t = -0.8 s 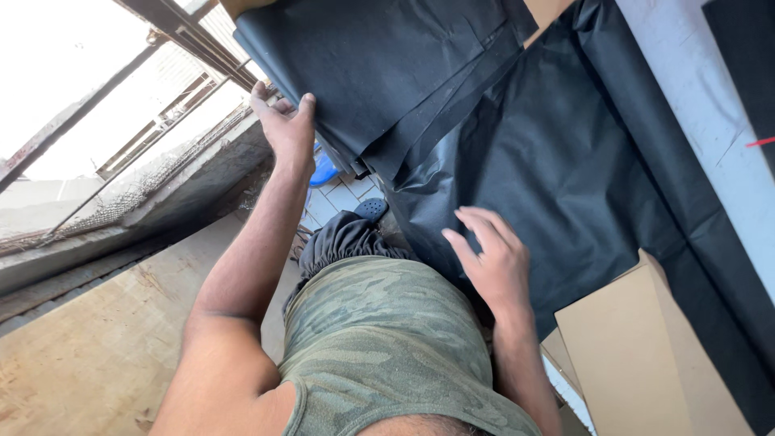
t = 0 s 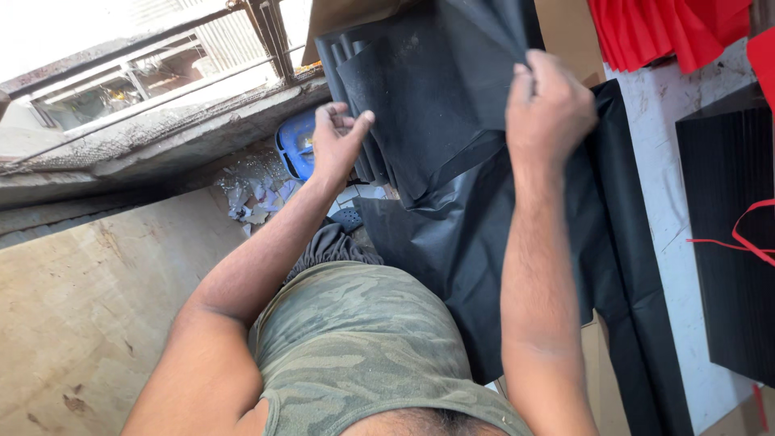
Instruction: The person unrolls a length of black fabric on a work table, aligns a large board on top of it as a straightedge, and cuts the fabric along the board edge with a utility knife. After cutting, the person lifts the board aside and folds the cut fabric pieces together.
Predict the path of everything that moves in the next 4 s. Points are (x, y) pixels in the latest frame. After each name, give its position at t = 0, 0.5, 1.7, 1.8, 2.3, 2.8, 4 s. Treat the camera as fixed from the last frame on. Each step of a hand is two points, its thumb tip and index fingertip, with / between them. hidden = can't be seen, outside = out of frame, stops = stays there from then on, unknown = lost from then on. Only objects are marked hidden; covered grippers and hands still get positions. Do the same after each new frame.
stack of cut black fabric pieces: (424, 97) (434, 86) (418, 77) (418, 76) (419, 73) stops
left hand: (370, 114)/(341, 104) (398, 117)/(388, 119) (384, 133)/(374, 124) (386, 135)/(378, 124) (383, 139)/(365, 121) (371, 131)/(347, 114) (369, 124)/(349, 113)
right hand: (524, 65)/(531, 55) (393, 153)/(413, 135) (473, 109)/(482, 82) (430, 117)/(423, 106) (452, 106)/(437, 81) (479, 81)/(483, 54) (414, 107)/(416, 64)

